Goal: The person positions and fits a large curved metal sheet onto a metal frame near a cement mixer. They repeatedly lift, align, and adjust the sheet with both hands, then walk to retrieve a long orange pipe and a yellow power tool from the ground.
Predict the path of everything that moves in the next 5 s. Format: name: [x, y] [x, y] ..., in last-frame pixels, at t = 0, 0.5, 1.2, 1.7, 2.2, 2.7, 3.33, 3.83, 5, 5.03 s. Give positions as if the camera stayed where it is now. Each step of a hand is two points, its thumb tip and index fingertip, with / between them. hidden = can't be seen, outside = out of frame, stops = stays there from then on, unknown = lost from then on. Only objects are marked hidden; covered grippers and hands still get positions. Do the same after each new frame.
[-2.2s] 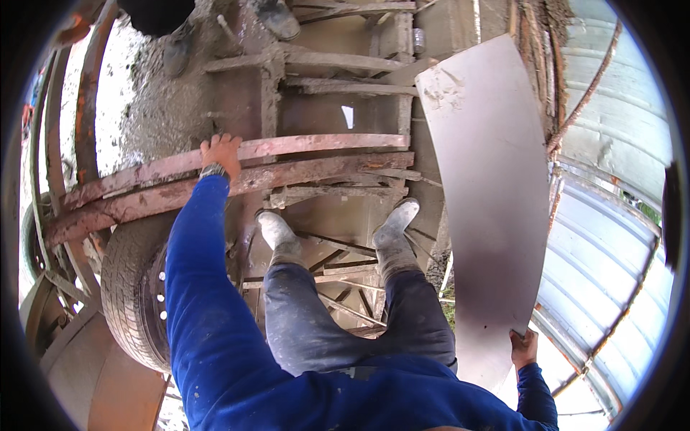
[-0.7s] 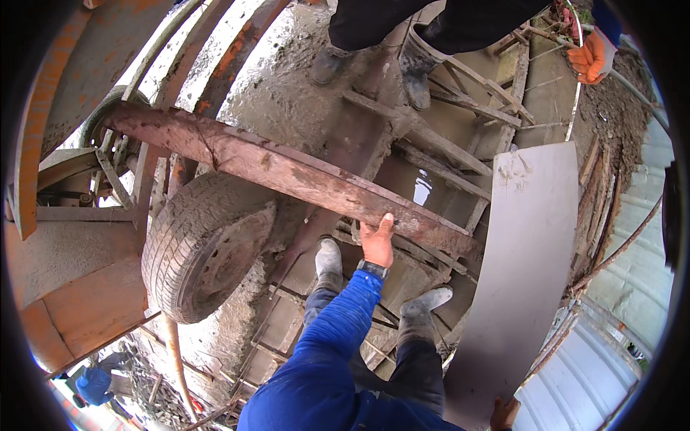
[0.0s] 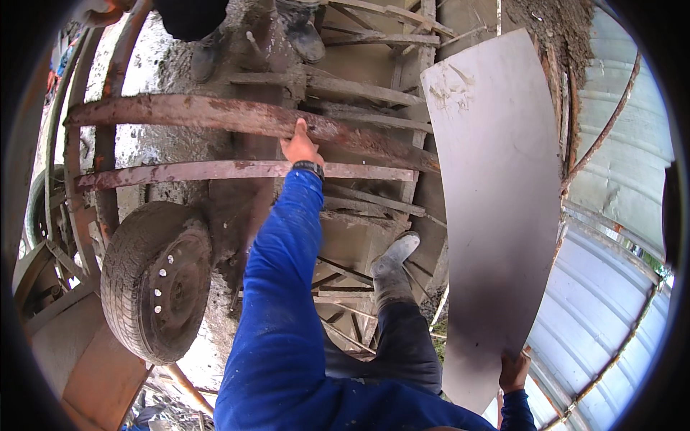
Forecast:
large folded grey metal sheet: [498, 205] [509, 216] [509, 209] [477, 198] [448, 190] [416, 161] [372, 203] [385, 219] [284, 156] [282, 156]
reddish-brown wooden beam: [259, 119] [279, 116] [255, 113] [240, 94] [229, 78] [233, 74] [260, 74] stops
pale pink wooden beam: [243, 169] [243, 169] [243, 169] [243, 169] [243, 169] [243, 169] [243, 169] [243, 169] [214, 170] [214, 170]
left hand: [299, 119]/[285, 129] [273, 107]/[262, 121] [264, 102]/[255, 111] [262, 88]/[246, 99] [286, 84]/[276, 87] [287, 80]/[281, 83] [206, 141]/[217, 139] [141, 203]/[170, 176] [224, 169]/[221, 172] [224, 168]/[219, 171]
right hand: [505, 355]/[506, 352] [513, 349]/[514, 351] [507, 344]/[508, 343] [485, 339]/[484, 340] [479, 341]/[481, 339] [476, 334]/[477, 332] [456, 336]/[456, 334] [463, 337]/[468, 335] [493, 293]/[494, 290] [493, 292]/[494, 290]

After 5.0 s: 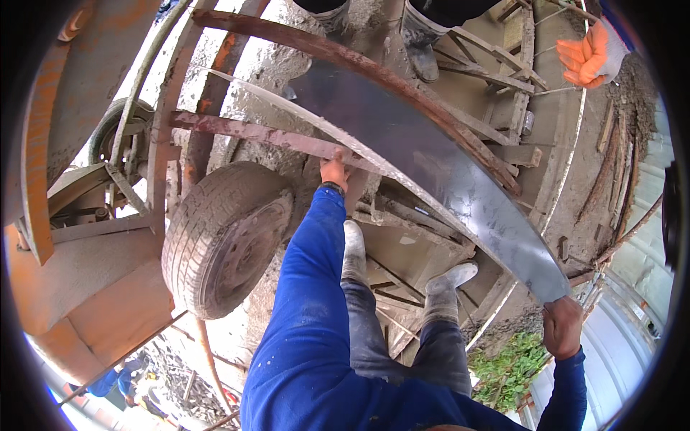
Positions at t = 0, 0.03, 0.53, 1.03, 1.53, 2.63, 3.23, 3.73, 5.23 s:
large folded grey metal sheet: [415, 156] [414, 155] [414, 129] [423, 159] [446, 196] [378, 134] [360, 134] [327, 115] [358, 64]
pale pink wooden beam: [323, 149] [324, 148] [330, 163] [282, 145] [282, 145] [282, 145] hidden hidden [282, 163]
left hand: [337, 150]/[329, 152] [337, 149]/[328, 150] [335, 162]/[326, 160] [260, 170]/[292, 168] [253, 154]/[267, 147] [247, 147]/[254, 132] [252, 148]/[253, 138] [256, 150]/[253, 144] [327, 157]/[315, 156]
right hand: [548, 313]/[550, 311] [548, 313]/[549, 310] [542, 292]/[543, 287] [518, 279]/[525, 276] [476, 268]/[480, 263] [401, 203]/[402, 197] [383, 209]/[391, 186] [392, 211]/[397, 184] [427, 190]/[420, 169]

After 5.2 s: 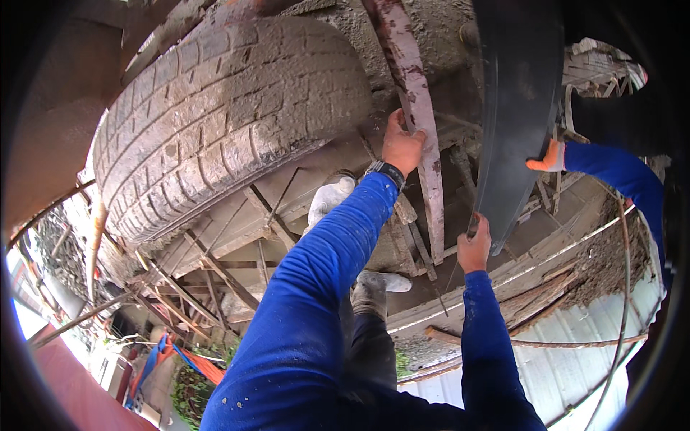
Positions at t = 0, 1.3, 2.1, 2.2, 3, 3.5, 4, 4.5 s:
large folded grey metal sheet: [520, 97] [518, 111] [512, 130] [510, 129] [505, 116] [488, 116] [476, 134] [475, 149]
pale pink wooden beam: [418, 113] [424, 125] [419, 131] [408, 127] [306, 199] [296, 215] stops
left hand: [423, 132]/[404, 113] [422, 132]/[403, 113] [425, 131]/[410, 113] [421, 140]/[408, 121] [367, 244]/[359, 223] [429, 272]/[430, 250] [446, 135]/[442, 125] [439, 138]/[437, 128]
right hand: [466, 235]/[475, 214] [456, 245]/[466, 224] [468, 251]/[476, 237] [467, 247]/[474, 235] [465, 241]/[474, 229] [462, 242]/[472, 230] [467, 252]/[477, 236] [468, 250]/[477, 237]

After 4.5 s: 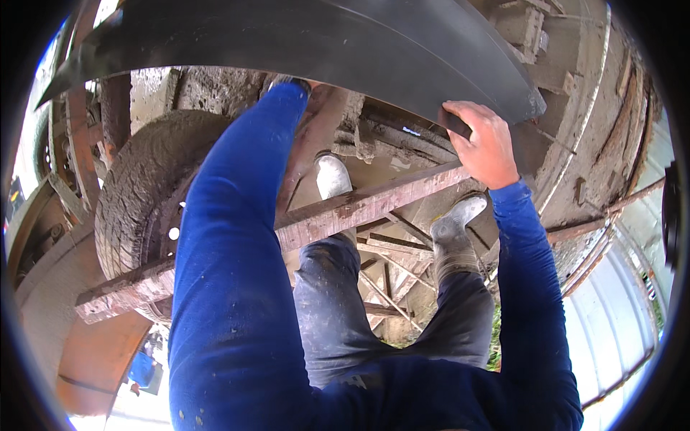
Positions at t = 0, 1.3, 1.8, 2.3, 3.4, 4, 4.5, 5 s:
large folded grey metal sheet: [323, 38] [413, 44] [391, 37] [382, 35] [336, 9] outside [298, 12] [328, 22]
pale pink wooden beam: [302, 226] [302, 226] [302, 226] [302, 226] [302, 226] [233, 98] [280, 105] [222, 98]
left hand: [326, 60]/[320, 53] [303, 51]/[302, 42] [316, 52]/[313, 43] [316, 59]/[315, 48] [304, 239]/[289, 221] [284, 109]/[272, 100] [264, 82]/[260, 74] [247, 104]/[243, 79]
right hand: [457, 135]/[450, 110] [469, 140]/[467, 108] [466, 143]/[462, 112] [464, 150]/[460, 116] [447, 123]/[449, 105] [448, 125]/[450, 105] [433, 138]/[433, 113] [423, 148]/[425, 117]

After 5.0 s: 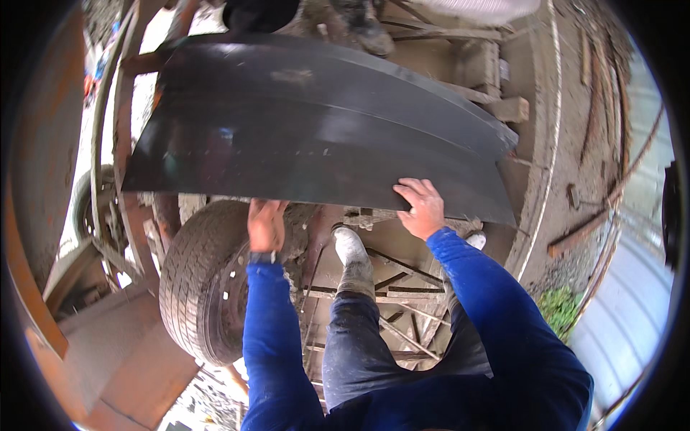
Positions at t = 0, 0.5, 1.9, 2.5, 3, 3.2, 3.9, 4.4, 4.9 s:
large folded grey metal sheet: [318, 129] [367, 143] [315, 145] [267, 131] [255, 121] [252, 114] [256, 136] [244, 138] [283, 137]
pale pink wooden beam: [248, 203] [169, 215] [169, 215] [209, 206] [227, 203] [218, 204] [234, 249] hidden hidden
left hand: [273, 198]/[267, 180] [241, 180]/[240, 175] [237, 196]/[242, 192] [253, 182]/[262, 192] [276, 163]/[270, 161] [277, 163]/[271, 163] [294, 211]/[290, 199] [281, 202]/[283, 198] [271, 190]/[271, 187]
right hand: [402, 210]/[398, 188] [409, 220]/[422, 201] [413, 225]/[418, 230] [325, 203]/[301, 177] [332, 191]/[304, 172] [335, 190]/[307, 170] [324, 219]/[302, 193] [311, 212]/[288, 189] [304, 205]/[288, 179]

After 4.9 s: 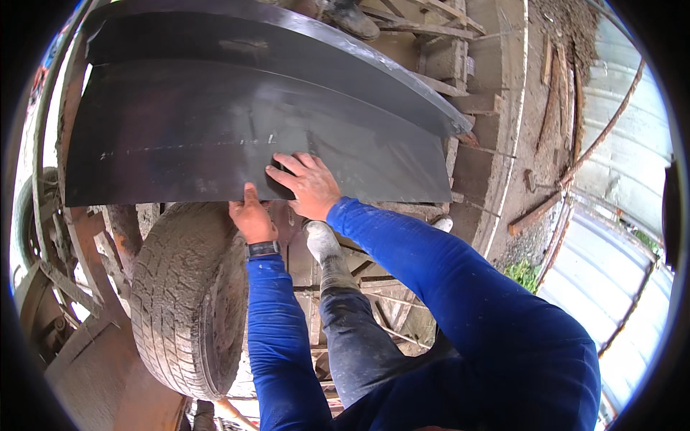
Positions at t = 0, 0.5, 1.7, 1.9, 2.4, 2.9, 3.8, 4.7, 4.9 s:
large folded grey metal sheet: [264, 119] [300, 131] [351, 141] [348, 139] [356, 145] [353, 145] [369, 137] [293, 116] [278, 108]
left hand: [248, 183]/[247, 179] [232, 189]/[228, 189] [210, 192]/[215, 192] [229, 192]/[233, 193] [236, 192]/[238, 191] [246, 186]/[248, 186] [243, 182]/[230, 190] [274, 186]/[268, 186] [283, 186]/[279, 186]
right hand: [290, 198]/[272, 169] [354, 209]/[361, 185] [422, 210]/[421, 213] [424, 214]/[423, 217] [432, 213]/[431, 216] [429, 208]/[426, 209] [422, 205]/[419, 209] [413, 111]/[419, 86] [383, 88]/[383, 55]

